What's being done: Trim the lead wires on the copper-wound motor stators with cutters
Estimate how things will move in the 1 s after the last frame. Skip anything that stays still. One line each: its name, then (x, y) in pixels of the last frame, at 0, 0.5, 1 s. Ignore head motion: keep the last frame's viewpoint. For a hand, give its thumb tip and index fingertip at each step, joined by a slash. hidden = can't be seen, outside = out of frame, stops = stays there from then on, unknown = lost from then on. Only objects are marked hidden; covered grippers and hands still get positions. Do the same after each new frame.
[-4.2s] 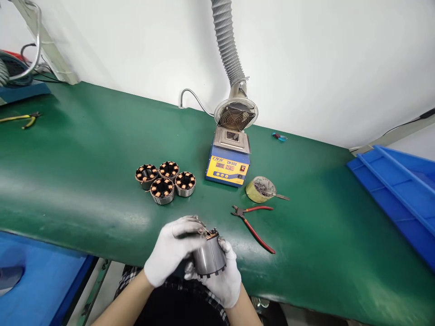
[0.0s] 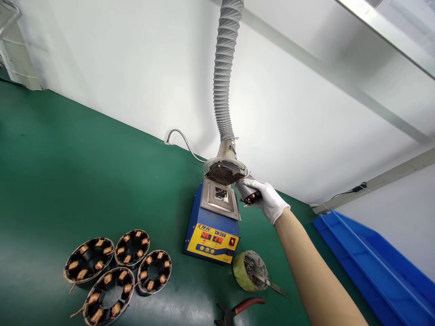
copper-wound motor stator: (249, 190) (240, 224) (237, 310)
right hand: (243, 182)/(241, 181) (228, 227)/(245, 212) (236, 302)/outside

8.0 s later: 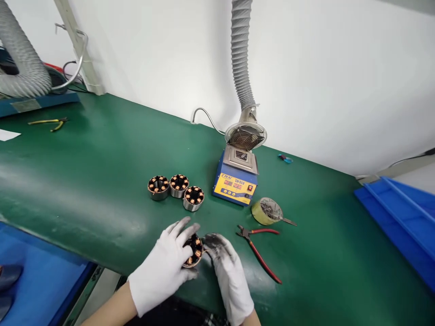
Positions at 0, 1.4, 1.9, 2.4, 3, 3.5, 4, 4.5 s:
copper-wound motor stator: (191, 251) (214, 270) (215, 266) (214, 264) (206, 277) (196, 267) stops
left hand: (191, 273)/(195, 255) (191, 223)/(190, 216) (204, 307)/(210, 236) (203, 294)/(202, 242) (186, 227)/(181, 227) (193, 225)/(197, 228) (192, 220)/(191, 217) (199, 240)/(199, 236)
right hand: (222, 250)/(217, 235) (224, 253)/(198, 253) unknown

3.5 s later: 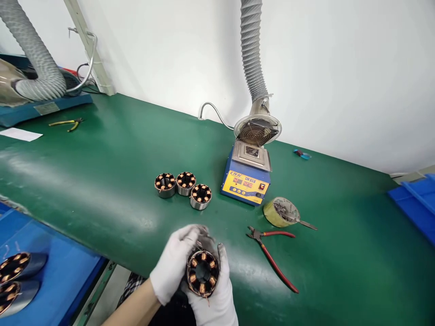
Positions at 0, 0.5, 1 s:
left hand: (200, 226)/(205, 228) (199, 220)/(198, 216) (206, 242)/(206, 237)

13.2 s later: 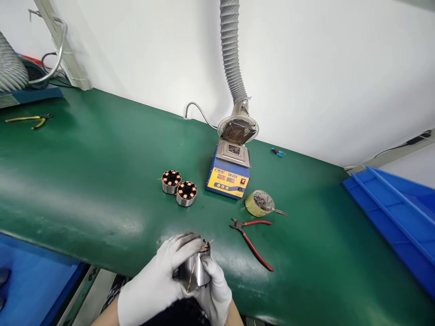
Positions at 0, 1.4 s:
left hand: (193, 280)/(202, 243) (192, 237)/(189, 232)

